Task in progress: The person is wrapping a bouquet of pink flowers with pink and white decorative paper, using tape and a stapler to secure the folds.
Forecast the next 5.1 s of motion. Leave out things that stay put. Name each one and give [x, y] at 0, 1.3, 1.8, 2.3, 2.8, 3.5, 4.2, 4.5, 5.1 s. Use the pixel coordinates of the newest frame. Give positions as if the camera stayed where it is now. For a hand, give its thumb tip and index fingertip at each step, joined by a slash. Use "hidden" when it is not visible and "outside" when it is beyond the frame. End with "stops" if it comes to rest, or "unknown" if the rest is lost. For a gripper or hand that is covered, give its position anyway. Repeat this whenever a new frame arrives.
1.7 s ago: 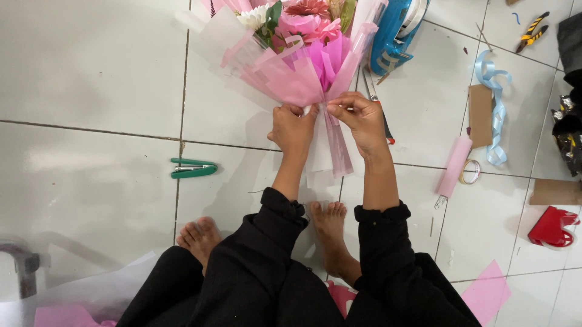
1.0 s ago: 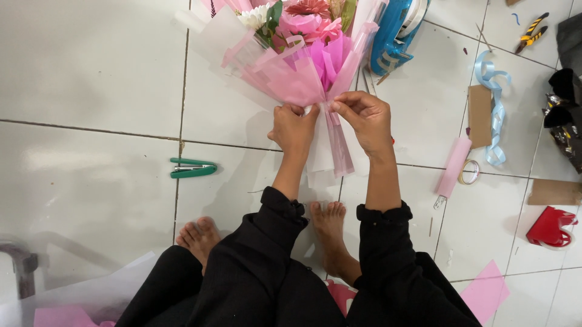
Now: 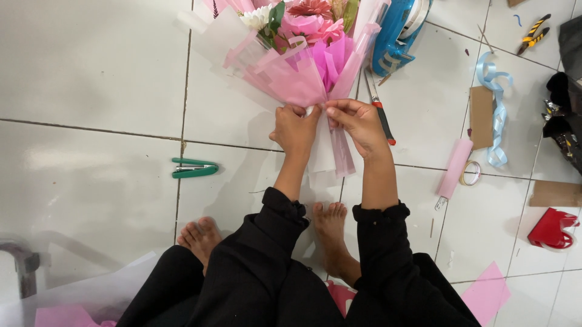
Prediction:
left hand: [318, 108]/[305, 115] [298, 109]/[302, 113] [300, 110]/[301, 112] [298, 111]/[299, 113] [298, 110]/[299, 113] [299, 111]/[299, 116] [299, 109]/[295, 116] [301, 110]/[293, 119] [300, 111]/[296, 114]
right hand: [325, 111]/[327, 103] [325, 125]/[308, 104] [312, 111]/[313, 105] stops

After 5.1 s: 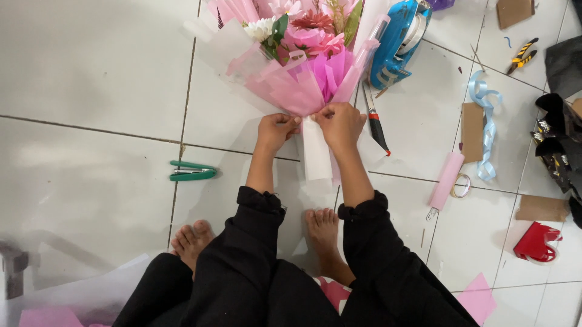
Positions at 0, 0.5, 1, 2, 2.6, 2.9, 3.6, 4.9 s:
pink flower bouquet wrapped in pink and white paper: [313, 69] [316, 72] [310, 69] [313, 67] [313, 67] [315, 62] [314, 36] [334, 56]
left hand: [300, 119]/[296, 122] [304, 129]/[297, 130] [314, 133]/[297, 126] [293, 126]/[290, 120] [260, 99]/[257, 109] [241, 80]/[258, 94] [183, 41]/[235, 31] outside
right hand: [314, 117]/[317, 117] [330, 120]/[319, 120] [339, 120]/[321, 118] [408, 123]/[400, 126] [390, 111]/[380, 111] [408, 49]/[362, 72] outside outside

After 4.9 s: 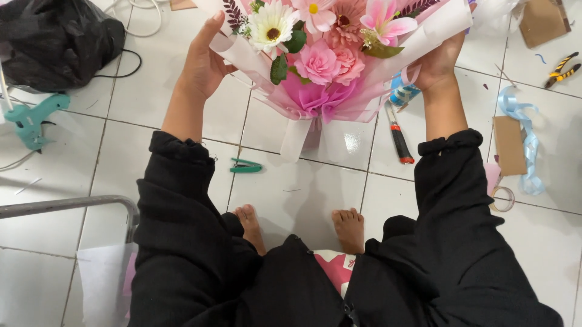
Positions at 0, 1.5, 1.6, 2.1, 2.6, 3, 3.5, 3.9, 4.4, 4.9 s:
pink flower bouquet wrapped in pink and white paper: [326, 68] [322, 48] [323, 48] [322, 49] [321, 46] [324, 47] [323, 46] [322, 44] [318, 43] [309, 44]
left hand: [224, 16]/[241, 20] [221, 18]/[234, 23] [226, 24]/[229, 28] [223, 27]/[226, 19] [269, 45]/[209, 14] [259, 57]/[215, 30] [251, 70]/[239, 37] [253, 61]/[242, 35] [196, 34]/[243, 24] [173, 11]/outside
right hand: [462, 7]/[419, 7] outside/[426, 20] outside/[425, 23] [436, 7]/[407, 21] [418, 31]/[411, 29] [393, 43]/[410, 25] [400, 57]/[421, 27] [396, 45]/[417, 17] [408, 14]/[407, 13] outside

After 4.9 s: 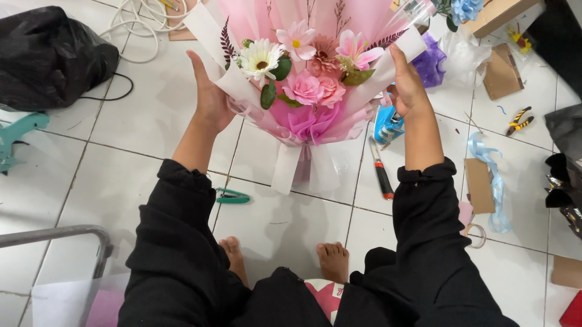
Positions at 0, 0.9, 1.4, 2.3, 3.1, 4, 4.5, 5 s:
pink flower bouquet wrapped in pink and white paper: [307, 86] [286, 110] [273, 118] [269, 117] [272, 119] [275, 120] [278, 122] [274, 117]
left hand: [186, 53]/[250, 42] [190, 94]/[244, 104] [217, 110]/[217, 104] [256, 144]/[253, 148] [263, 148]/[255, 148] [272, 151]/[273, 156] [273, 155]/[271, 159] [255, 132]/[259, 129]
right hand: [392, 46]/[383, 50] [347, 43]/[339, 61] [318, 127]/[326, 126] [289, 168]/[300, 157] [291, 162]/[306, 156] [295, 165]/[307, 156] [295, 165]/[306, 156] [297, 171]/[310, 158]

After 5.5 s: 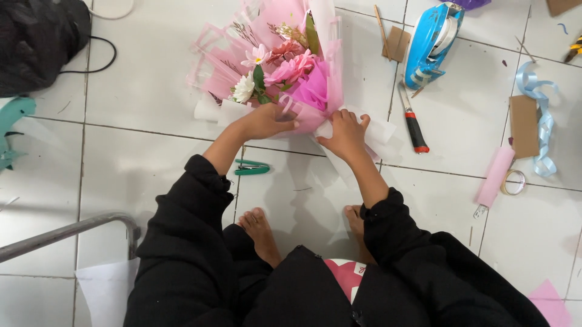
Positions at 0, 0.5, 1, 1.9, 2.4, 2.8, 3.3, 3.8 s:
pink flower bouquet wrapped in pink and white paper: [289, 80] [289, 80] [288, 79] [299, 83] [316, 90] [314, 89] stops
left hand: [293, 127]/[292, 121] [260, 98]/[269, 99] [265, 96]/[263, 111] [316, 148]/[301, 133] [283, 132]/[289, 127] [302, 140]/[303, 135] [300, 137]/[295, 130] [250, 100]/[257, 114]
right hand: [319, 139]/[332, 122] [319, 136]/[331, 123] [317, 131]/[319, 103] [339, 127]/[338, 122] [347, 129]/[347, 128] [333, 132]/[330, 130] [350, 122]/[347, 119] [373, 88]/[356, 102]

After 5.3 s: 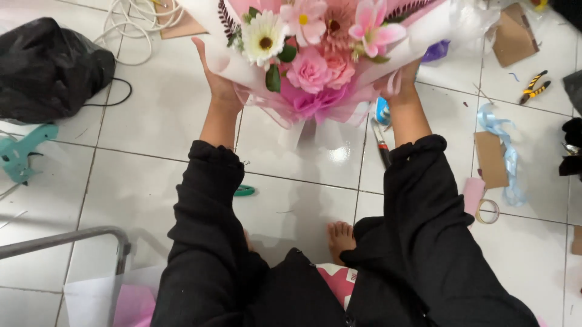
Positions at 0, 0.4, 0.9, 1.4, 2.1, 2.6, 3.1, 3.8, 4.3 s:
left hand: [192, 39]/[244, 17] [188, 48]/[231, 24] [179, 49]/[233, 40] [212, 83]/[207, 80] [219, 69]/[247, 62] [207, 62]/[245, 56] [183, 66]/[231, 57] [211, 87]/[237, 88] [259, 85]/[258, 73]
right hand: [415, 39]/[376, 33] [428, 40]/[395, 25] [441, 48]/[400, 33] [441, 65]/[423, 75] [279, 125]/[266, 100] [250, 111]/[257, 80] [267, 133]/[280, 99] [373, 109]/[372, 120] [301, 163]/[307, 129]

